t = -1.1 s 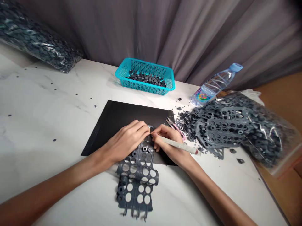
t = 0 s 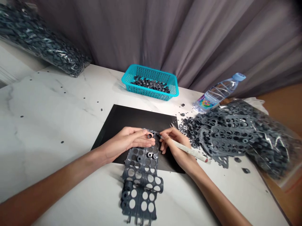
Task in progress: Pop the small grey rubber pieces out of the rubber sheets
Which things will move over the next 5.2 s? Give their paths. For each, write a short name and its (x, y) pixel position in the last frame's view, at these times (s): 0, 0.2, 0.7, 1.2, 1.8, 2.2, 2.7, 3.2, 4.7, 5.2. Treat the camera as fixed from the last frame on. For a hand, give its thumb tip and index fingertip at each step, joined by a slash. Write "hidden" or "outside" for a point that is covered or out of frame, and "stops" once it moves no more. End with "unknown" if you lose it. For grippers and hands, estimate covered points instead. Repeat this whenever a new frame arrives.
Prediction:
white craft knife: (185, 149) (185, 149) (186, 150) (184, 149) (183, 149) (182, 152) (191, 151) (172, 167) hidden (248, 131)
perforated grey rubber sheet: (143, 178) (143, 177) (143, 171) (142, 174) (141, 177) (141, 178) (141, 177) (142, 177) hidden (224, 131)
left hand: (149, 129)/(152, 134) (150, 131)/(152, 135) (154, 82)/(159, 82) (151, 136)/(156, 134) (151, 136)/(156, 134) (154, 135)/(156, 137) (152, 124)/(154, 127) (152, 128)/(156, 131) (152, 129)/(161, 127) (153, 129)/(162, 127)
right hand: (162, 133)/(163, 138) (161, 133)/(163, 137) (163, 132)/(163, 138) (161, 136)/(162, 139) (161, 135)/(161, 138) (160, 138)/(161, 141) (169, 131)/(167, 136) (162, 144)/(161, 146) unknown

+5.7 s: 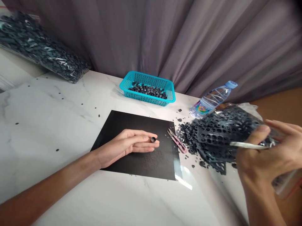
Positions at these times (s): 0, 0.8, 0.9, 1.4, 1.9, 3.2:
white craft knife: (250, 146) (177, 132) (187, 129) (211, 127) (218, 144) (170, 139)
perforated grey rubber sheet: (222, 135) (222, 135) (222, 135) (237, 154) (225, 177) (293, 222)
left hand: (150, 137)/(158, 137) (152, 141)/(154, 140) (151, 137)/(153, 139) (150, 134)/(151, 135) (147, 132)/(151, 134) (138, 78)/(136, 78)
right hand: (258, 129)/(268, 121) (177, 137)/(179, 132) (185, 134)/(186, 129) (207, 126)/(202, 126) (222, 151)/(211, 152) (175, 146)/(165, 146)

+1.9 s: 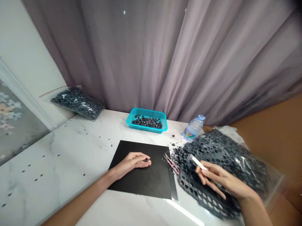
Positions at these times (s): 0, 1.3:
white craft knife: (200, 164) (163, 162)
perforated grey rubber sheet: (205, 191) (236, 215)
left hand: (146, 157)/(150, 159) (139, 115)/(138, 114)
right hand: (202, 170)/(197, 172) (165, 167)/(161, 168)

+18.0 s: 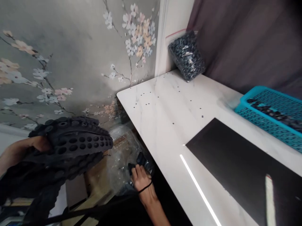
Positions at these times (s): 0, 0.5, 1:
right hand: (136, 173)/(133, 168) (130, 174)/(130, 169) (129, 171)/(129, 167)

